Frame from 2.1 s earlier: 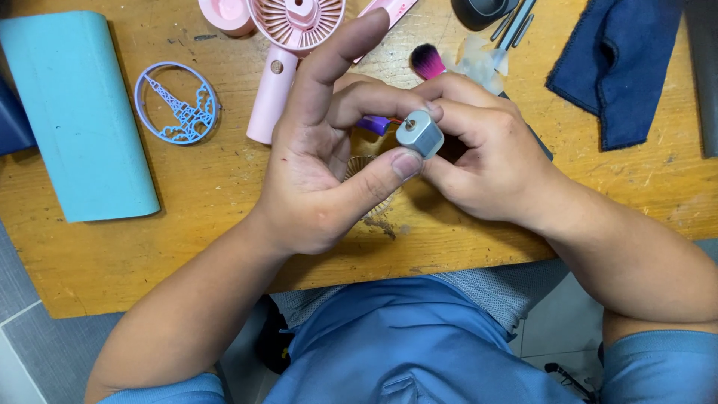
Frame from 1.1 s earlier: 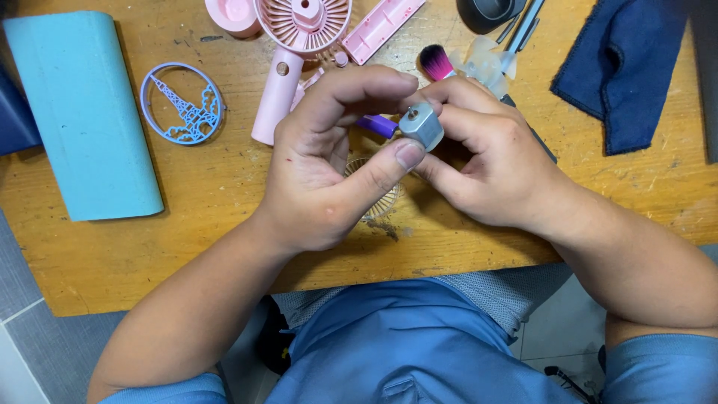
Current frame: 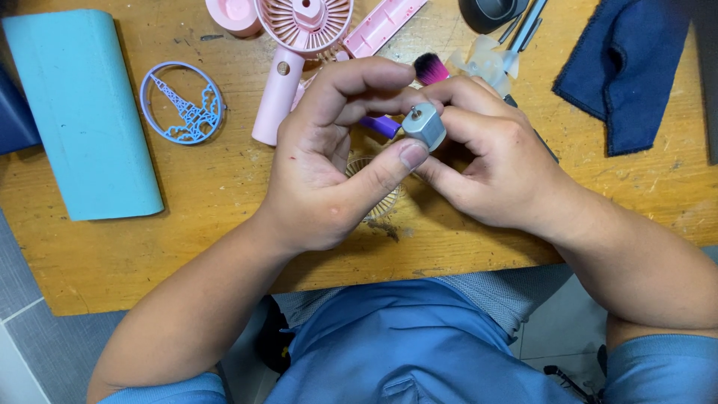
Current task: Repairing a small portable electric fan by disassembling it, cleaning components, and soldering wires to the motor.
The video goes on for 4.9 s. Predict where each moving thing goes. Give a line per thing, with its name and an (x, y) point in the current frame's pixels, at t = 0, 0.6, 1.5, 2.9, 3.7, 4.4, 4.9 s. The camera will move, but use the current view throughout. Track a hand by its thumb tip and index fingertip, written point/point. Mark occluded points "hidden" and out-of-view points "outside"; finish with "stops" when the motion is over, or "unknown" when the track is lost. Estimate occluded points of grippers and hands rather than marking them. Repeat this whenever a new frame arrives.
small silver DC motor: (423, 126) (399, 118) (428, 140) (414, 152) (421, 160) stops
black-handled flathead screwdriver: (534, 135) hidden hidden hidden (525, 139) (610, 111) (577, 202)
left hand: (412, 156)/(399, 73) (394, 150)/(370, 51) (415, 170)/(425, 115) (411, 180)/(421, 134) (414, 185)/(427, 141) (419, 185)/(426, 147) (417, 181)/(419, 136)
right hand: (419, 159)/(409, 131) (405, 191)/(416, 95) (430, 155)/(451, 120) (441, 169)/(446, 130) (525, 176)/(542, 137) (673, 114)/(638, 72) (582, 232)/(610, 185)

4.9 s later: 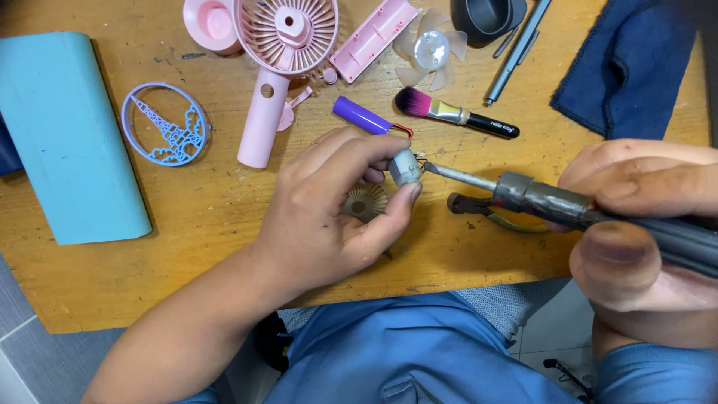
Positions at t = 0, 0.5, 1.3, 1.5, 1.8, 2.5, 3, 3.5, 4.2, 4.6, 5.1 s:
small silver DC motor: (404, 167) (408, 172) (419, 181) (419, 181) (418, 181) (412, 176) (407, 173) (405, 173) (402, 172) (399, 171) (400, 166)
black-handled flathead screwdriver: (572, 210) (565, 214) (568, 226) (568, 225) (568, 227) (554, 248) (532, 255) (523, 257) (509, 262) (500, 262) (501, 266)
left hand: (406, 190)/(406, 143) (412, 191)/(413, 148) (421, 194)/(418, 157) (421, 194)/(420, 156) (420, 194)/(418, 157) (414, 190)/(413, 150) (412, 188)/(409, 147) (409, 188)/(406, 146) (408, 190)/(406, 149) (405, 192)/(405, 148) (405, 189)/(400, 141)
right hand: (578, 237)/(604, 187) (571, 230)/(599, 198) (572, 232)/(592, 199) (576, 239)/(593, 203) (597, 251)/(605, 211) (557, 267)/(569, 257) (519, 276)/(568, 278) (511, 273)/(547, 273) (490, 287)/(550, 282) (491, 288)/(532, 282) (518, 316)/(546, 291)

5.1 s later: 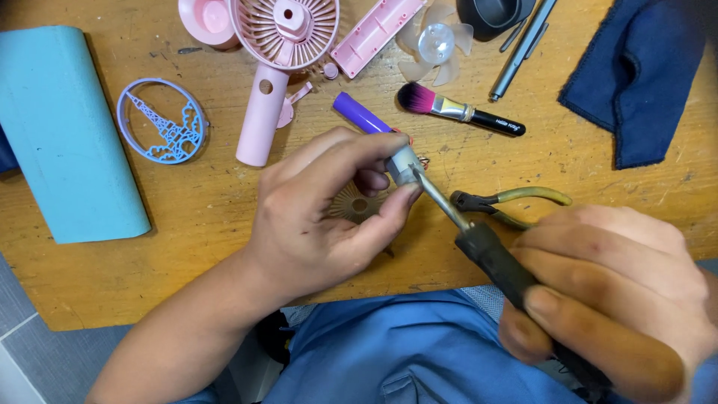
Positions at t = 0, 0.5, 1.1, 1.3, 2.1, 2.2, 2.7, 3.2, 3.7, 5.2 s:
small silver DC motor: (403, 165) (388, 166) (389, 165) (391, 165) (391, 170) (391, 170) (391, 173) (389, 172) stops
black-handled flathead screwdriver: (505, 273) (544, 240) (497, 253) (495, 253) (478, 250) (476, 250) (472, 251) (470, 246) (468, 244) (463, 247)
left hand: (407, 189)/(403, 139) (399, 192)/(386, 141) (402, 188)/(381, 142) (403, 190)/(383, 145) (401, 192)/(385, 150) (401, 191)/(384, 152) (400, 192)/(384, 156) (399, 190)/(383, 157) (394, 193)/(377, 159) (393, 196)/(377, 160)
right hand: (520, 325)/(551, 303) (574, 263)/(557, 241) (496, 283)/(511, 254) (495, 286)/(511, 255) (476, 280)/(498, 264) (473, 278)/(493, 265) (469, 273)/(487, 267) (467, 271)/(486, 263) (470, 269)/(487, 256) (462, 273)/(480, 267)

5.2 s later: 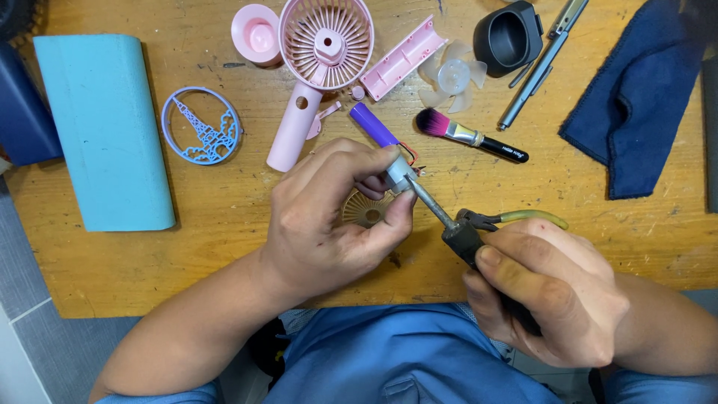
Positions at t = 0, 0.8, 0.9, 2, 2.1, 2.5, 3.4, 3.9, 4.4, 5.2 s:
small silver DC motor: (399, 173) (392, 174) (393, 172) (406, 178) (405, 179) (401, 178) (420, 167) (428, 159) (418, 148) (393, 137)
black-handled flathead screwdriver: (470, 249) (464, 243) (465, 242) (485, 253) (485, 254) (471, 248) (537, 218) (572, 156) (587, 175) (691, 111)
left hand: (407, 197)/(395, 161) (397, 193)/(393, 163) (397, 194)/(391, 165) (411, 200)/(397, 163) (412, 202)/(398, 165) (408, 199)/(394, 164) (420, 202)/(415, 146) (426, 198)/(421, 139) (413, 179)/(412, 123) (397, 163)/(396, 109)
right hand: (467, 275)/(486, 269) (463, 261)/(476, 260) (462, 263)/(477, 264) (482, 283)/(510, 268) (483, 284)/(508, 269) (469, 273)/(488, 267) (528, 267)/(548, 231) (512, 213)/(522, 179) (510, 222)/(516, 188) (546, 147)/(620, 94)

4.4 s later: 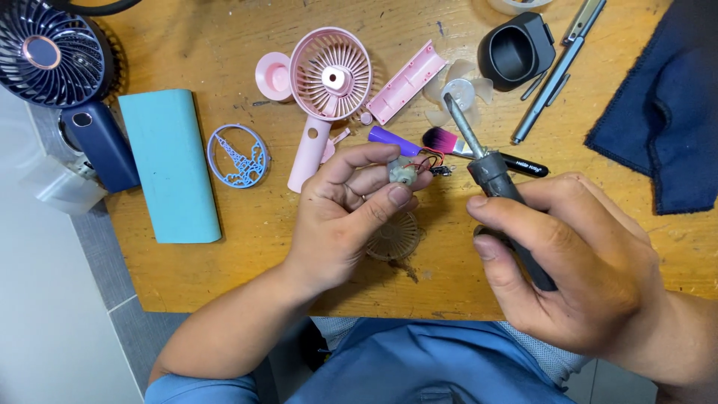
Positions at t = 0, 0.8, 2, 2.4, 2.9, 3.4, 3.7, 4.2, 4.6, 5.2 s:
small silver DC motor: (402, 172) (380, 164) (376, 160) (387, 166) (394, 176) (392, 165) (399, 173) (398, 177) (402, 179) (412, 189)
black-handled flathead screwdriver: (496, 185) (628, 130) (581, 165) stops
slim gray precision screwdriver: (549, 89) (549, 89) (596, 18) (597, 42) (608, 56) (621, 72) (668, 84) hidden hidden hidden
small screwdriver bit: hidden hidden (535, 109) (535, 109) (535, 109) (535, 109) (535, 109) (535, 109) (521, 107) (448, 191)
pointed screwdriver bit: hidden hidden hidden hidden hidden hidden outside (679, 100) (622, 93) (560, 85)
left hand: (399, 198)/(397, 152) (383, 185)/(382, 141) (379, 170)/(382, 141) (387, 180)/(392, 150) (390, 191)/(400, 160) (392, 186)/(400, 141) (395, 190)/(406, 151) (397, 195)/(408, 155) (400, 197)/(408, 155) (416, 209)/(415, 164)
right hand: (485, 235)/(478, 202) (532, 168)/(600, 117) (608, 27)/(595, 14) (598, 42)/(580, 30) (611, 24)/(584, 38) (604, 107)/(613, 53) (682, 81)/(659, 86) (603, 68)/(595, 70) (548, 97)/(546, 82) (456, 200)/(467, 186)

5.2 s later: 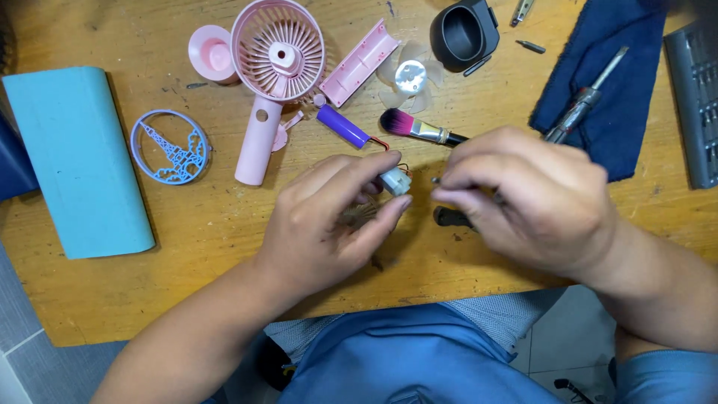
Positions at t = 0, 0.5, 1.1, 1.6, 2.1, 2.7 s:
small silver DC motor: (394, 181) (398, 183) (396, 184) (378, 198) (365, 208) (297, 177)
slim gray precision screwdriver: hidden (496, 214) hidden hidden hidden outside
small screwdriver bit: (438, 181) (419, 181) (481, 116) (547, 52) stops
left hand: (400, 201)/(396, 153) (407, 199)/(396, 162) (401, 202)/(396, 162) (385, 219)/(381, 178) (374, 224)/(364, 186) (302, 194)/(287, 149)
right hand: (441, 188)/(452, 173) (428, 206)/(440, 181) (491, 126)/(496, 116) (555, 54)/(572, 25) (573, 85)/(590, 72) (626, 137)/(638, 129)

